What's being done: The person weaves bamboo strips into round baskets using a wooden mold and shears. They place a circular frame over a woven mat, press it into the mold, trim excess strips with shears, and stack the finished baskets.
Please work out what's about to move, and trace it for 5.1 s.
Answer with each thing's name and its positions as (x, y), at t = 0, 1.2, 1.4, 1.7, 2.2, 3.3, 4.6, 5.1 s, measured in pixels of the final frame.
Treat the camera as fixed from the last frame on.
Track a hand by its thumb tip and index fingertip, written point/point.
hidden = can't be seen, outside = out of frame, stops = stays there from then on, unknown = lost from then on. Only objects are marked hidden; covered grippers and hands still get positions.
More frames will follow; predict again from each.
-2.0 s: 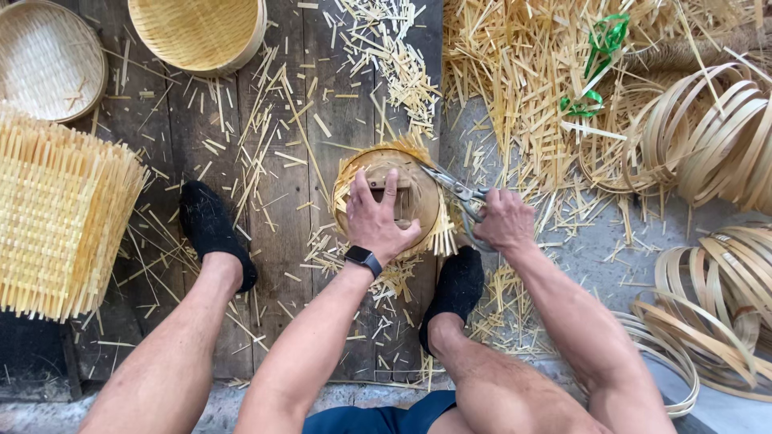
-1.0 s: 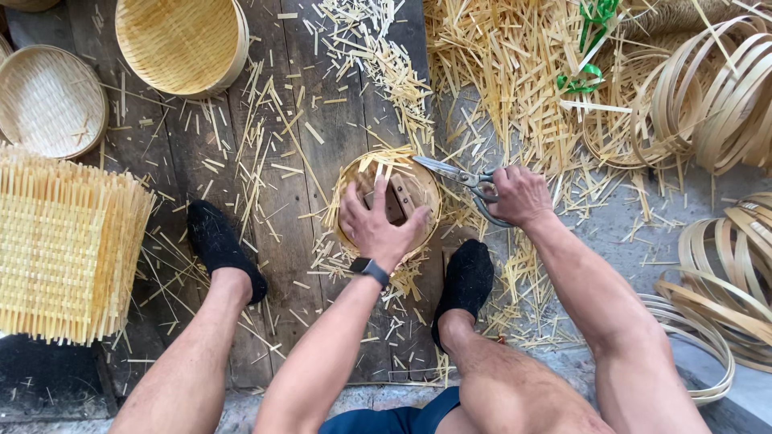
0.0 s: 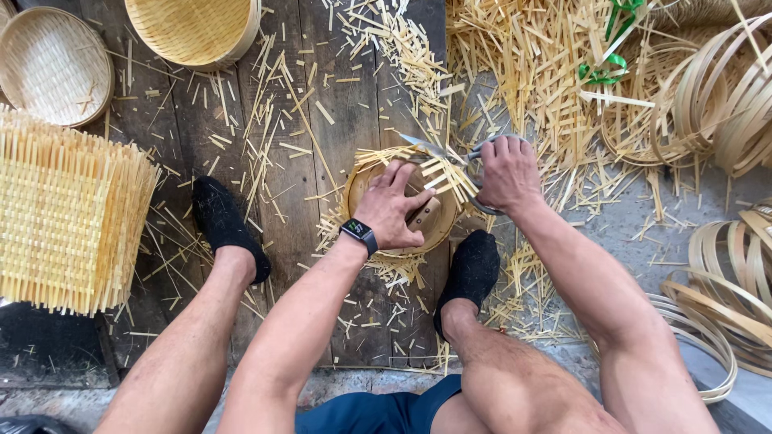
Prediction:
metal shears: (462, 165) (466, 166) (455, 169) (461, 169) (457, 167) (578, 222) (530, 132) (530, 132)
round wooden mold: (402, 205) (395, 197) (396, 200) (394, 197) (397, 202) (385, 190) (398, 209) (397, 213)
round woven bamboo basket: (401, 205) (393, 200) (395, 201) (394, 199) (396, 203) (386, 191) (402, 206) (400, 213)
woven bamboo offcut fringe: (437, 172) (435, 174) (431, 172) (445, 179) (460, 196) (453, 162) hidden hidden
left hand: (415, 238)/(429, 193) (401, 238)/(426, 182) (414, 236)/(424, 175) (428, 217)/(406, 169) (415, 236)/(422, 190) (424, 191)/(398, 167) (407, 149)/(397, 148) (352, 193)/(347, 192)
right hand: (487, 170)/(498, 158) (485, 175)/(502, 163) (483, 172)/(493, 163) (480, 179)/(496, 165) (494, 173)/(497, 165) (544, 224)/(552, 223) (441, 186)/(448, 189) (446, 215)/(447, 213)

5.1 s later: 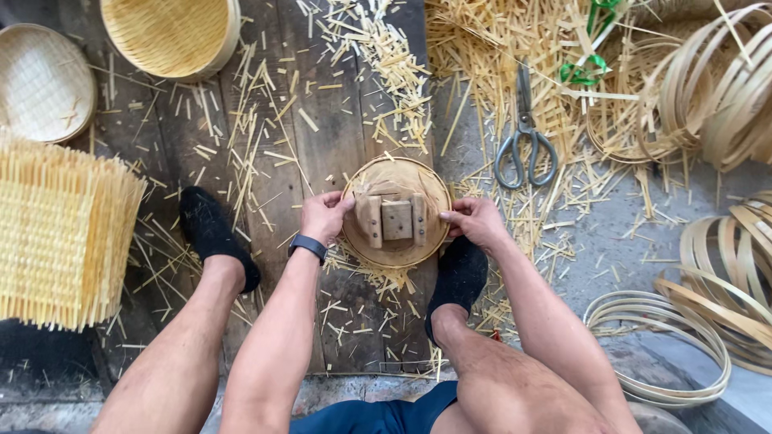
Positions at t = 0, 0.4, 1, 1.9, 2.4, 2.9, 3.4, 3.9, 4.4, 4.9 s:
round wooden mold: (394, 213) (395, 207) (385, 190) (507, 187) (521, 194) (526, 195) (525, 200) (406, 196) (401, 178) (382, 177)
round woven bamboo basket: (394, 213) (395, 209) (385, 192) (362, 188) (349, 154) outside (183, 12) outside stops
square woven bamboo mat: (51, 234) (51, 234) (51, 234) (51, 234) (51, 234) (51, 234) (51, 234) (51, 234) (32, 218) outside
left hand: (349, 195)/(344, 194) (347, 196)/(346, 195) (360, 225)/(364, 225) (298, 154)/(307, 166) (376, 207)/(381, 185) (202, 66)/(212, 48) (219, 75)/(207, 50) (352, 177)/(350, 159) (110, 240)/(41, 229) outside
right hand: (443, 215)/(444, 212) (445, 210)/(443, 207) (425, 216)/(424, 217) (530, 177)/(523, 167) (510, 196)/(554, 172) (515, 201)/(554, 177) (522, 202)/(565, 177) (455, 181)/(439, 178) (457, 215)/(444, 220) (458, 192)/(444, 191)

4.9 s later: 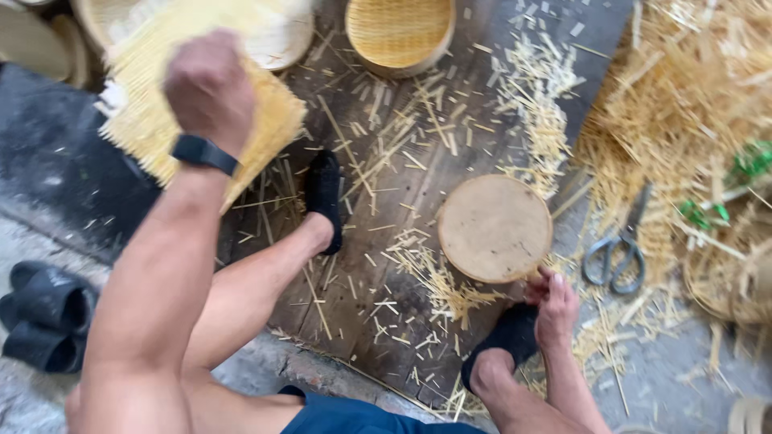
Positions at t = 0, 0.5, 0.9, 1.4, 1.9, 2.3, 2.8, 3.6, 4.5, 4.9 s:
square woven bamboo mat: (199, 66) (509, 236) (493, 233) (484, 227) (485, 218) (519, 224) stops
bamboo hoop frame: hidden hidden hidden hidden (707, 410) outside (732, 387) (551, 253) (510, 226) (512, 221)
thin bamboo hoop: hidden hidden hidden hidden (705, 407) (646, 380) stops
left hand: (233, 68)/(244, 61) (475, 256)/(472, 220) (454, 219)/(449, 210) (452, 212)/(447, 201) (451, 207)/(443, 198) (479, 206)/(459, 157) (677, 248)/(671, 245) (509, 153)/(496, 180) (462, 201)/(462, 191) (462, 205)/(458, 197)
right hand: (559, 274)/(541, 268) (554, 268)/(560, 263) (557, 270)/(564, 265) (680, 325)/(736, 322) (668, 423)/(667, 421) outside outside (690, 211)/(658, 251) (564, 247)/(576, 236) (568, 244)/(576, 237)

